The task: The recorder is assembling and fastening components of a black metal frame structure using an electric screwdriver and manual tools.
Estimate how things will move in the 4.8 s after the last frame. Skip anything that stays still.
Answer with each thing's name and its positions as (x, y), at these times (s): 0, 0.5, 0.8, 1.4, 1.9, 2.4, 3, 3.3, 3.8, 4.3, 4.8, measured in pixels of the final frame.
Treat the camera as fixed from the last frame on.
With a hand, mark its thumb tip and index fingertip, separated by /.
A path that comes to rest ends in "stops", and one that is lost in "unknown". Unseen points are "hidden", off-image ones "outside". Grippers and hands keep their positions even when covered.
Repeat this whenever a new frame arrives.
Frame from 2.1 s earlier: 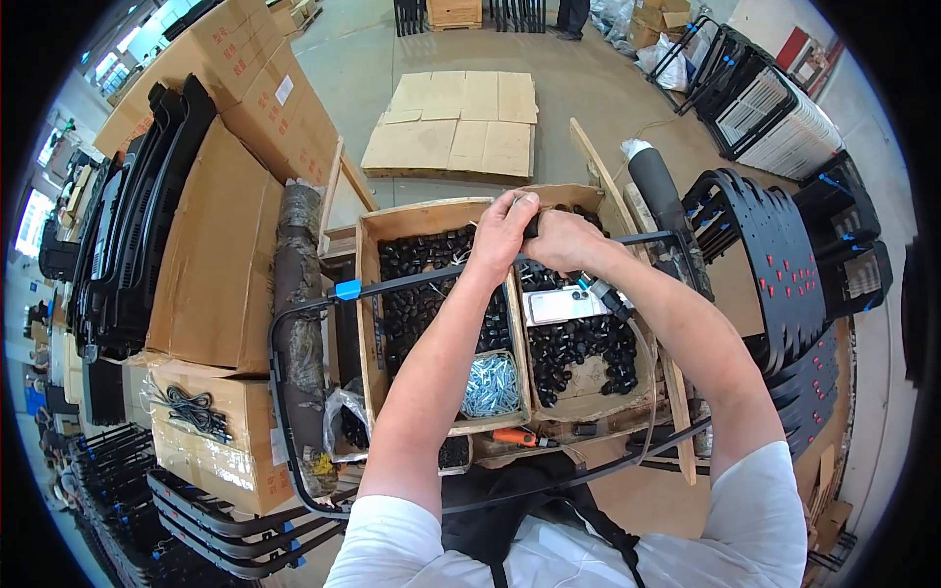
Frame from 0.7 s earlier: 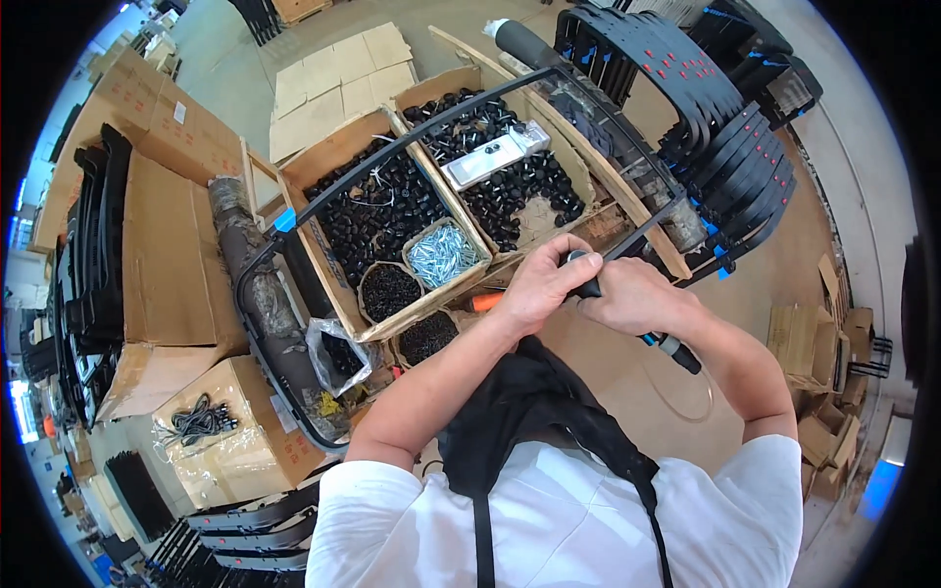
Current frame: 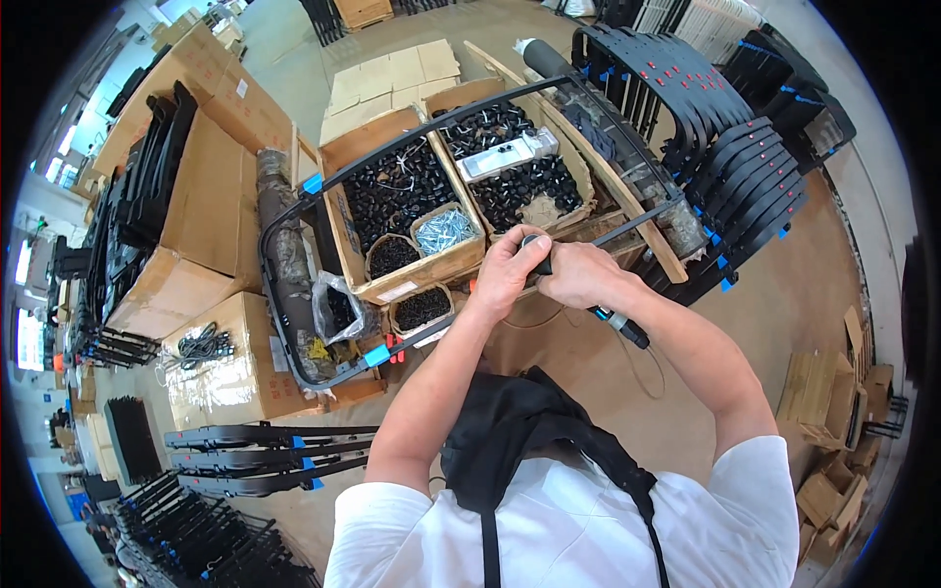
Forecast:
black pneumatic screwdriver: (562, 279) (572, 268) (519, 225) (361, 263) (349, 250) (349, 246) (348, 241) (349, 243) (349, 248) (362, 240) (367, 232)
left hand: (546, 239)/(547, 240) (557, 232)/(559, 231) (498, 198)/(503, 205) (346, 240)/(357, 255) (336, 228)/(347, 246) (333, 224)/(338, 244) (335, 219)/(337, 240) (336, 220)/(334, 242) (339, 227)/(333, 246) (352, 221)/(341, 239) (357, 215)/(342, 230)
right hand: (549, 282)/(565, 283) (555, 280)/(557, 265) (510, 255)/(515, 225) (367, 275)/(355, 242) (356, 260)/(347, 230) (354, 260)/(346, 224) (356, 255)/(348, 229) (354, 256)/(346, 235) (355, 262)/(347, 239) (371, 250)/(365, 226) (374, 249)/(361, 216)

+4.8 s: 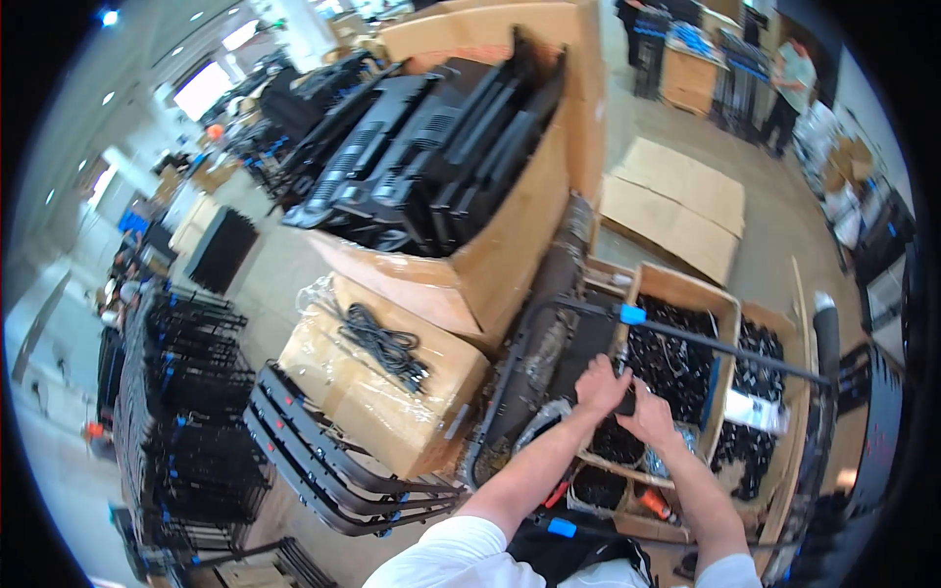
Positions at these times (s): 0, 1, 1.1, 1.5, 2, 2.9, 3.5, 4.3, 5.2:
black pneumatic screwdriver: (625, 395) (625, 392) (625, 394) (622, 398) (591, 500) (519, 584) (522, 575) (517, 582) (537, 585)
left hand: (629, 370)/(604, 366) (636, 365)/(612, 358) (637, 365)/(611, 358) (631, 371)/(605, 365) (605, 448)/(589, 445) (537, 537)/(529, 543) (541, 530)/(529, 532) (536, 534)/(527, 538) (556, 539)/(546, 539)
right hand: (619, 418)/(634, 378) (624, 412)/(631, 379) (624, 414)/(631, 381) (618, 419)/(626, 391) (594, 507)/(607, 476) (525, 580)/(543, 556) (527, 575)/(549, 545) (520, 578)/(534, 561) (540, 583)/(562, 559)

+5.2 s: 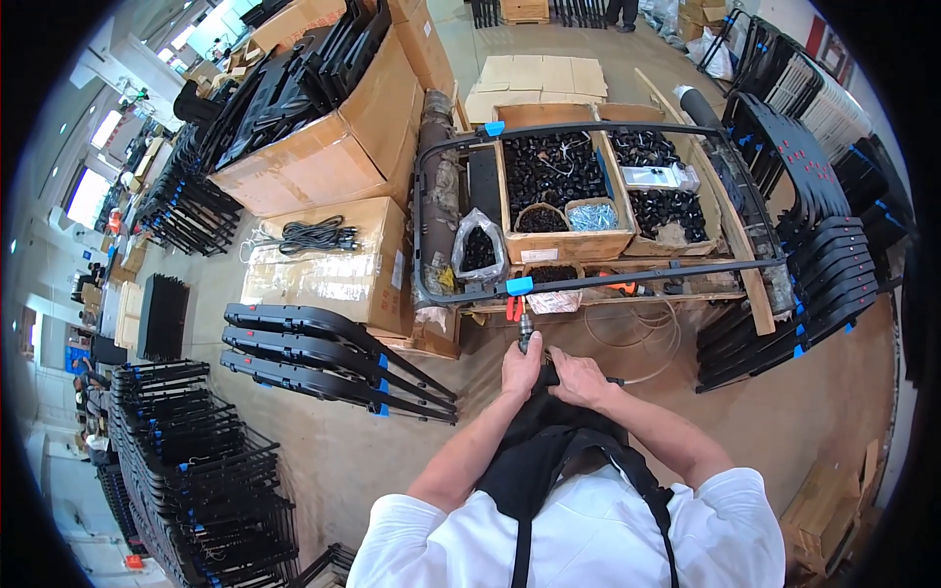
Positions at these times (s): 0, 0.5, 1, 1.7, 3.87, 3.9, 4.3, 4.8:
black pneumatic screwdriver: (540, 370) (540, 362) (540, 366) (577, 379) (714, 255) stops
black metal frame with blue clips: (600, 125) (600, 125) (600, 125) (600, 125) (618, 130) (623, 131) (631, 128) (673, 119)
black threaded foot knob: hidden hidden hidden hidden (732, 237) (738, 239) (757, 248) (778, 267)
left hand: (537, 335)/(533, 351) (536, 327)/(530, 343) (540, 331)/(534, 344) (566, 353)/(561, 365) (707, 128)/(705, 124) (708, 128)/(706, 124) (708, 133)/(715, 130) (704, 130)/(711, 131)
right hand: (551, 391)/(556, 354) (552, 383)/(557, 340) (558, 383)/(548, 356) (587, 410)/(584, 374) (732, 239)/(727, 233) (738, 243)/(734, 237) (757, 252)/(755, 245) (778, 273)/(780, 263)

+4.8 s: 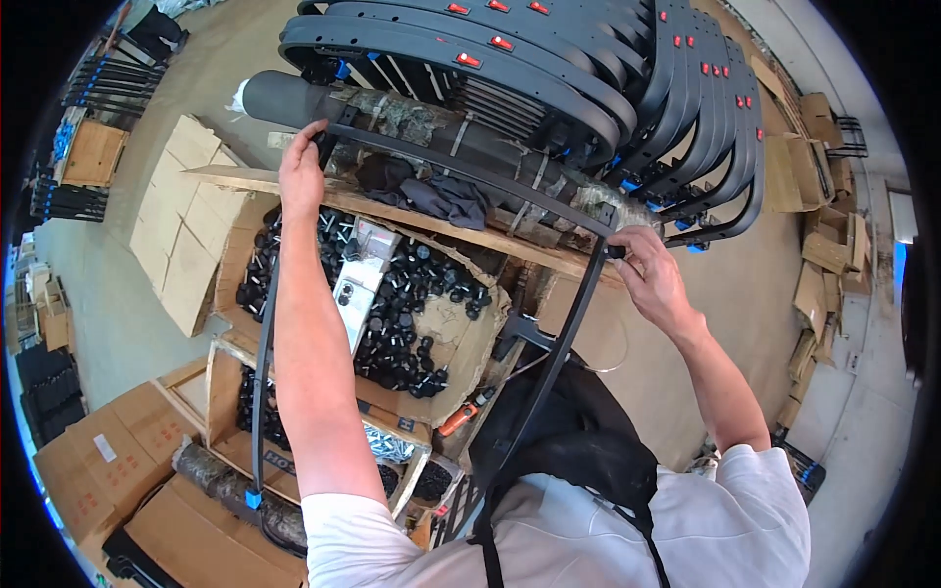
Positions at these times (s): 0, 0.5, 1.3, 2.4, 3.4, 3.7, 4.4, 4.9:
black metal frame with blue clips: (272, 294) (266, 298) (259, 315) (251, 327) (258, 348) (255, 344) stops
black threaded foot knob: (319, 138) (310, 148) (309, 150) (302, 150) (313, 143) stops
left hand: (314, 143)/(322, 124) (323, 134)/(327, 122) (325, 135)/(321, 121) (326, 136)/(321, 122) (298, 123)/(259, 123) (249, 172)/(225, 181) (345, 121)/(320, 133) (346, 120)/(319, 125)
right hand: (622, 264)/(614, 241) (620, 261)/(615, 240) (607, 263)/(634, 246) (636, 258)/(632, 242) (608, 245)/(636, 251) (600, 247)/(620, 246) (632, 280)/(645, 267) (613, 267)/(632, 241)

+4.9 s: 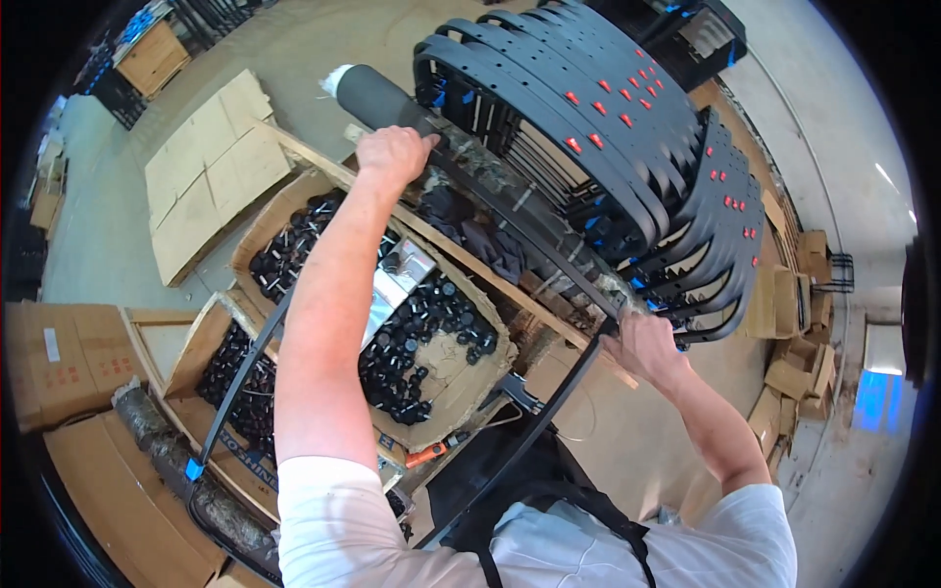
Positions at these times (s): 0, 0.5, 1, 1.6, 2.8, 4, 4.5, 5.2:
black metal frame with blue clips: (282, 309) (277, 315) (283, 310) (281, 320) (290, 316) (282, 317) (251, 351) (249, 363)
black threaded foot knob: hidden hidden hidden hidden hidden hidden (335, 354) (251, 331)
black threaded foot knob: hidden hidden hidden hidden hidden hidden (337, 390) (362, 498)
left hand: (433, 146)/(404, 139) (423, 156)/(412, 130) (426, 156)/(420, 130) (435, 148)/(426, 140) (277, 229)/(270, 227) (278, 253)/(274, 252) (315, 376)/(331, 368) (358, 500)/(364, 482)
right hand: (609, 347)/(630, 329) (605, 328)/(626, 333) (606, 325)/(627, 329) (616, 324)/(637, 323) (611, 323)/(630, 331) (612, 324)/(630, 323) (345, 366)/(334, 350) (260, 342)/(249, 325)

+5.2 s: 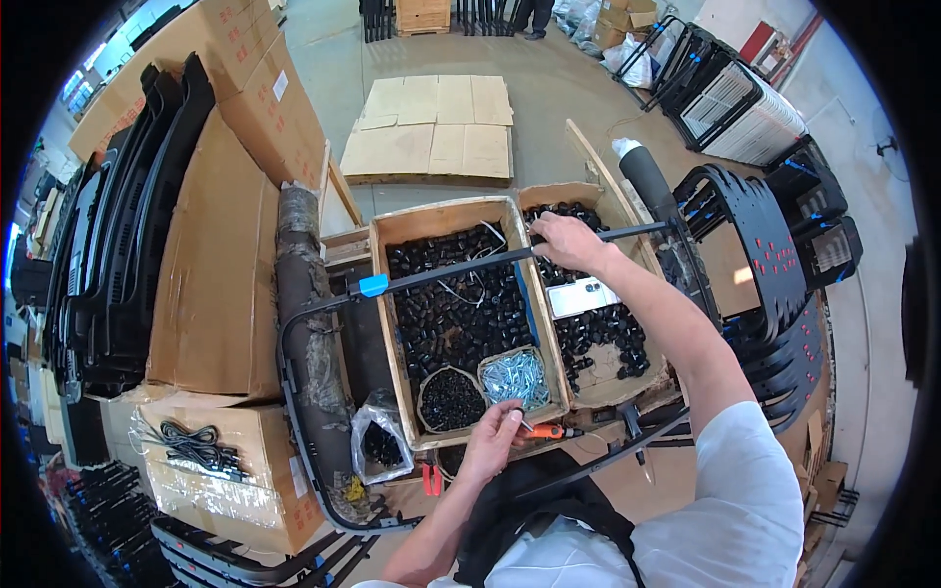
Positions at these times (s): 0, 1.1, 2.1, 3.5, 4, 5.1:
black metal frame with blue clips: (522, 254) (528, 259) (538, 259) (528, 266) (518, 262) (540, 287)
black threaded foot knob: (516, 417) (580, 468) hidden (605, 464) (601, 458) hidden
left hand: (518, 414)/(525, 406) (581, 477)/(578, 460) (606, 471)/(608, 465) (611, 473)/(614, 457) (612, 465)/(599, 443) (213, 451)/(215, 450)
right hand: (539, 249)/(536, 233) (510, 231)/(515, 229) (515, 232)/(529, 220) (542, 228)/(540, 223) (536, 238)/(535, 229) (608, 459)/(617, 448)

